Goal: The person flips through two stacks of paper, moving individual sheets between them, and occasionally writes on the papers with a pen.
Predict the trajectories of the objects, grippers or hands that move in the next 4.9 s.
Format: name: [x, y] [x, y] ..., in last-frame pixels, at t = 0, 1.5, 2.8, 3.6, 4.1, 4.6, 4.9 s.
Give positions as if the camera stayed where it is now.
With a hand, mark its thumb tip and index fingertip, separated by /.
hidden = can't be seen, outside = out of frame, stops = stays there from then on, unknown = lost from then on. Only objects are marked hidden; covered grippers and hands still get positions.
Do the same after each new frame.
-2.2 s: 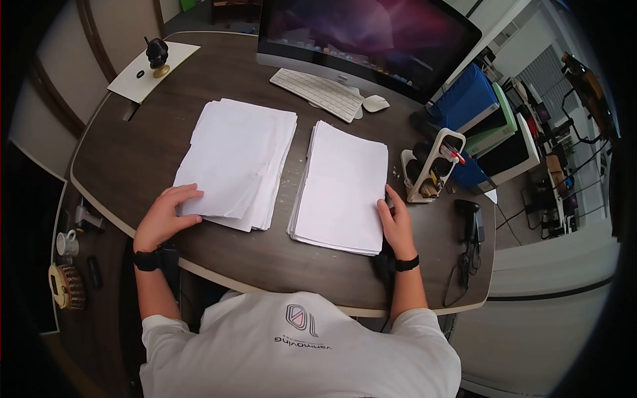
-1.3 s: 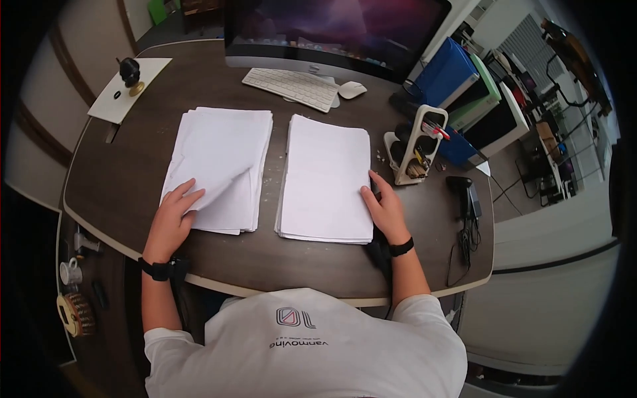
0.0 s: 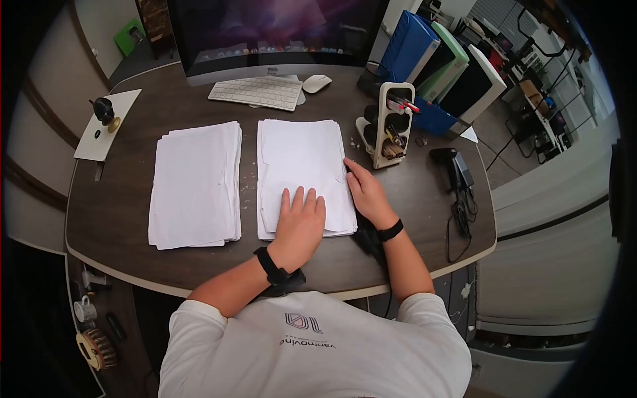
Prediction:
blank white sheet: [192, 186] [192, 186] [190, 163] [302, 175] stops
left hand: [312, 220]/[318, 196] [209, 254]/[199, 210] [173, 214]/[176, 198] [314, 230]/[331, 213] [298, 240]/[305, 212] [184, 245]/[182, 219] [174, 237]/[179, 223]
right hand: [350, 175]/[347, 161] [337, 181]/[345, 164] [340, 183]/[347, 165] [352, 173]/[348, 162] [341, 182]/[346, 163] stops

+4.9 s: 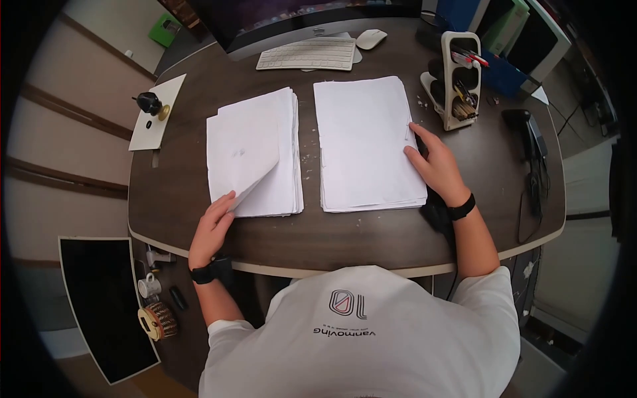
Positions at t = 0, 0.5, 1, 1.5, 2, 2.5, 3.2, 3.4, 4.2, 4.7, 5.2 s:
white sheet with gray smudge: [242, 154] [295, 121] [370, 134] [369, 137] [368, 142] [368, 142] [368, 142] [368, 142] hidden hidden hidden
white sheet with printed underside: hidden [256, 151] [256, 151] [256, 151] [256, 151] [252, 154] [249, 153] [242, 148] [367, 136] [368, 143] [368, 142]
left hand: [232, 214]/[237, 199] [292, 194]/[308, 162] [369, 197]/[388, 176] [349, 183]/[323, 147] [300, 200]/[296, 166] [260, 219]/[254, 197] [242, 208]/[240, 208] [229, 198]/[231, 191] [380, 200]/[395, 183] [355, 172]/[335, 138] [350, 175]/[329, 142]

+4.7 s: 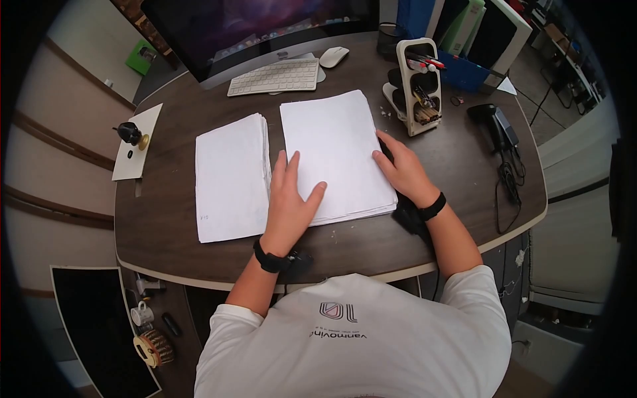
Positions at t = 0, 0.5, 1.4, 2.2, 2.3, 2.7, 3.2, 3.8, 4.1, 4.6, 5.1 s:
white sheet with small corner note: [231, 179] [231, 179] [230, 177] [254, 149] [287, 142] [332, 153] [332, 153] [334, 157] stops
left hand: [323, 186]/[301, 156] [319, 190]/[297, 160] [252, 236]/[240, 204] [264, 207]/[270, 180] [302, 203]/[314, 176] [359, 204]/[370, 183] [355, 210]/[366, 184] [314, 184]/[294, 156] [271, 209]/[255, 175] [240, 238]/[234, 212] [223, 223]/[223, 227]

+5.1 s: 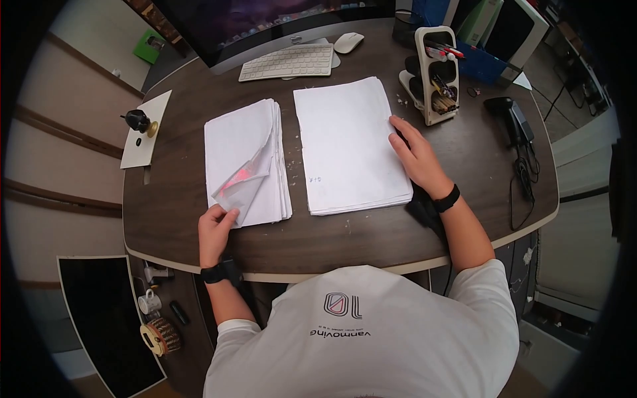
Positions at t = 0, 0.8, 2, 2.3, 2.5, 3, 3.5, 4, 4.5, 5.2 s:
white sheet with red-printed underside: [240, 162] [316, 122] [350, 142] [350, 140] [350, 146] [350, 146] [350, 146] [350, 146] hidden hidden
white sheet with blue scribble: [264, 202] [264, 202] [264, 202] [264, 202] [264, 202] [264, 202] [238, 174] [256, 150] [347, 144] [349, 146]
left hand: [234, 211]/[233, 214] [334, 191]/[343, 177] [316, 165]/[297, 138] [319, 165]/[297, 139] [321, 165]/[299, 140] [277, 220]/[256, 182] [245, 221]/[243, 201] [269, 205]/[270, 175] [375, 196]/[382, 176] [297, 219]/[287, 182]
right hand: [392, 138]/[393, 121] [398, 133]/[395, 120] [386, 147]/[385, 120] [384, 149]/[384, 119] [383, 151]/[380, 124] [389, 140]/[389, 120] [388, 142]/[388, 123] [393, 136]/[389, 122] stops

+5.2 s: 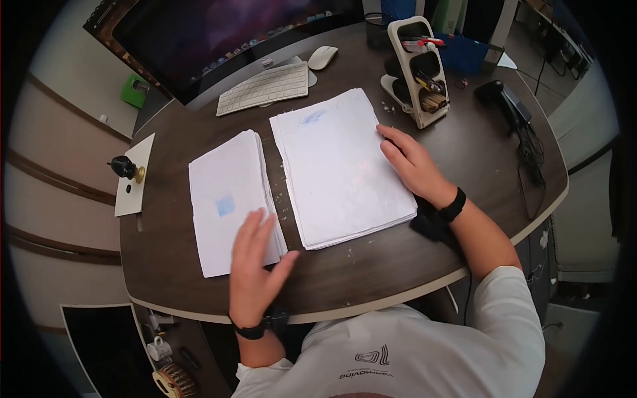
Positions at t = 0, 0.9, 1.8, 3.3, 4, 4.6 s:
white sheet with blue square: [229, 203] [218, 197] [336, 168] stops
white sheet with handwritten lines: hidden [229, 204] [229, 204] [229, 204] [228, 190] [211, 165]
left hand: [291, 256]/[272, 218] [200, 242]/[207, 248] [383, 231]/[394, 201] [279, 190]/[252, 161] [264, 199]/[235, 178] [227, 185]/[223, 197]

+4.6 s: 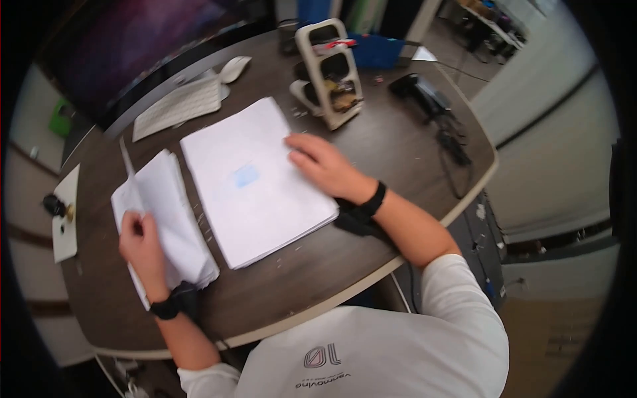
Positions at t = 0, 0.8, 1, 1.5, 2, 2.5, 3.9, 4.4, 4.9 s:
white sheet with handwritten lines: [131, 194] [246, 213] [245, 210] [257, 183] [257, 181] [257, 181] [257, 181] hidden hidden
white sheet with handwritten columns: [174, 224] [174, 224] [174, 224] [174, 224] [174, 224] [151, 231] [221, 205] [241, 188] [251, 184]
left hand: [149, 213]/[147, 226] [195, 220]/[181, 205] [191, 210]/[183, 193] [228, 221]/[212, 195] [187, 220]/[154, 205] [186, 221]/[163, 205] [179, 218]/[167, 205] [231, 226]/[216, 204] [244, 227]/[216, 200]

